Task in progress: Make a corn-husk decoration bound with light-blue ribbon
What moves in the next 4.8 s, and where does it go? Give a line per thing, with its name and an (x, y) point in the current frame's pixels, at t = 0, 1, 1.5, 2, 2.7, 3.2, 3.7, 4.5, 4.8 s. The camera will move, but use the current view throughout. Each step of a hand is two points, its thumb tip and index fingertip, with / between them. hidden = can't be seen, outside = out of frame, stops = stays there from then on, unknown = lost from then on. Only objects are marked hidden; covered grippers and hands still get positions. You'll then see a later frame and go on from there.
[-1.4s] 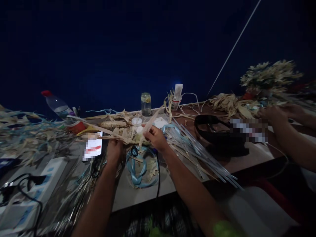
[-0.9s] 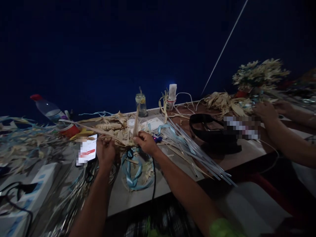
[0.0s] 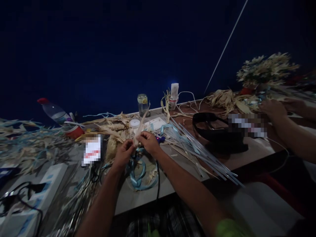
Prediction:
pale tapered corn husk: (141, 128) (139, 133) (123, 125) (118, 123) (121, 126) (116, 125) (108, 125) (111, 124) (112, 124)
left hand: (136, 144)/(135, 144) (133, 146)/(134, 147) (121, 141)/(122, 142) (119, 139)/(120, 141) (123, 141)/(124, 142) (114, 139)/(118, 144) (113, 141)/(115, 142) stops
right hand: (137, 136)/(138, 139) (139, 134)/(142, 140) (143, 132)/(140, 134) (159, 122)/(157, 125) (155, 130)/(150, 129) (149, 129)/(149, 132) (131, 143)/(131, 139) (130, 116)/(128, 113) (131, 119)/(129, 117)

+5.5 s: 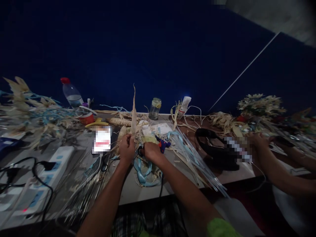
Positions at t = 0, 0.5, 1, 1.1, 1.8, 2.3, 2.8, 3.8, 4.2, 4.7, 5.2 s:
pale tapered corn husk: (134, 120) (134, 121) (141, 123) (142, 123) (141, 123) (138, 125) (136, 124) (141, 124) (145, 125) stops
black-handled scissors: (141, 149) (153, 139) (153, 143) (154, 141) (151, 134) (147, 143) (178, 130) (147, 145) stops
right hand: (142, 151)/(145, 149) (153, 137)/(156, 142) (159, 148)/(161, 151) (157, 146)/(159, 149) (149, 137)/(147, 134) (145, 149)/(142, 144) (184, 131)/(170, 125) (145, 152)/(143, 146) stops

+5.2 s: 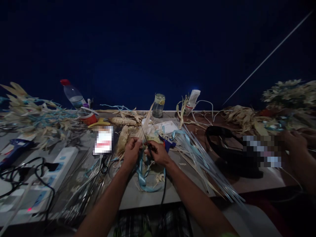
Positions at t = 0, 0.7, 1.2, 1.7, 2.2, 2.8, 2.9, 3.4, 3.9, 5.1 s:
pale tapered corn husk: (145, 125) (145, 126) (138, 135) (134, 138) (143, 141) (147, 141) (146, 141) (138, 136) stops
black-handled scissors: (148, 144) (149, 143) (149, 145) (149, 146) (156, 138) (155, 139) (157, 138) (148, 148) (147, 148) (146, 150)
left hand: (141, 140)/(140, 143) (139, 139)/(138, 141) (132, 136)/(129, 138) (128, 135)/(126, 139) (140, 139)/(139, 142) (145, 141)/(143, 146) (141, 140)/(140, 144) (133, 136)/(132, 140) (136, 137)/(135, 141) (135, 138)/(135, 143)
right hand: (145, 152)/(143, 146) (146, 150)/(145, 146) (146, 152)/(146, 148) (149, 153)/(147, 152) (149, 148)/(152, 139) (149, 145)/(152, 138) (150, 145)/(153, 138) (146, 156)/(145, 148) (145, 158)/(143, 150) (144, 158)/(146, 156)

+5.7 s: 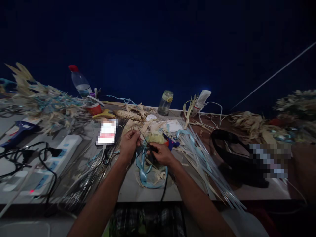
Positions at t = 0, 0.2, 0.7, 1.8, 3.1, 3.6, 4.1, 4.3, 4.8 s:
pale tapered corn husk: (142, 130) (142, 130) (144, 132) (145, 131) (150, 137) (158, 139) (156, 139) (147, 130) (143, 132)
black-handled scissors: (149, 145) (149, 145) (150, 145) (161, 136) (160, 137) (169, 134) (167, 134) (159, 136) (151, 144)
left hand: (140, 132)/(140, 137) (140, 133)/(139, 137) (142, 136)/(140, 140) (145, 135)/(142, 138) (147, 136)/(143, 136) (156, 145)/(153, 145) (155, 144)/(152, 145) (146, 134)/(143, 136) (142, 132)/(140, 135)
right hand: (148, 153)/(150, 153) (148, 153)/(149, 152) (148, 153)/(147, 149) (154, 146)/(155, 135) (153, 145)/(156, 134) (163, 137)/(166, 130) (159, 139)/(162, 131) (155, 144)/(155, 136) (148, 152)/(147, 145)

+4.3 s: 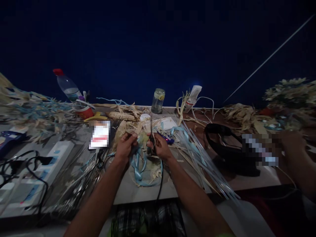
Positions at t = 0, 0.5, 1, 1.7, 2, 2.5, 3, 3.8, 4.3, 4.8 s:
pale tapered corn husk: (139, 130) (135, 133) (140, 133) (140, 134) (141, 133) (140, 134) (138, 131) (133, 134) (135, 133) (137, 131)
black-handled scissors: (152, 135) (144, 143) (147, 142) (146, 143) (146, 142) (146, 143) (147, 141) (145, 144) (145, 141) (146, 146)
left hand: (138, 135)/(135, 137) (134, 133)/(132, 136) (140, 136)/(139, 141) (140, 136)/(139, 141) (140, 137)/(140, 141) (140, 137)/(139, 141) (139, 136)/(139, 140) (132, 133)/(132, 134) (133, 133)/(133, 134) (134, 134)/(135, 135)
right hand: (147, 144)/(148, 136) (141, 152)/(140, 145) (144, 149)/(143, 143) (143, 150)/(143, 146) (143, 150)/(143, 147) (143, 150)/(143, 147) (145, 147)/(145, 144) (145, 150)/(147, 145) (145, 146)/(147, 143) (149, 150)/(148, 147)

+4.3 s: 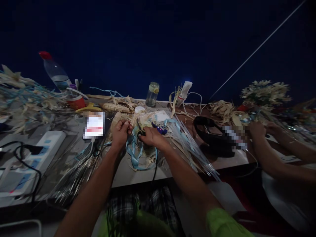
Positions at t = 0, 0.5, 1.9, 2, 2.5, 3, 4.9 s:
pale tapered corn husk: (132, 122) (134, 120) (133, 122) (133, 123) (138, 121) (150, 111) (140, 120)
black-handled scissors: (141, 131) (142, 135) (143, 140) stops
left hand: (130, 122)/(130, 124) (131, 123)/(132, 124) (135, 126)/(134, 124) (135, 126)/(134, 124) (138, 127)/(136, 126) (125, 119)/(122, 112) (141, 130)/(141, 130)
right hand: (141, 135)/(143, 132) (145, 138)/(144, 136) (151, 151)/(150, 151) (153, 151)/(152, 150) (151, 128)/(154, 127) (149, 116)/(153, 117) (144, 123)/(144, 117)

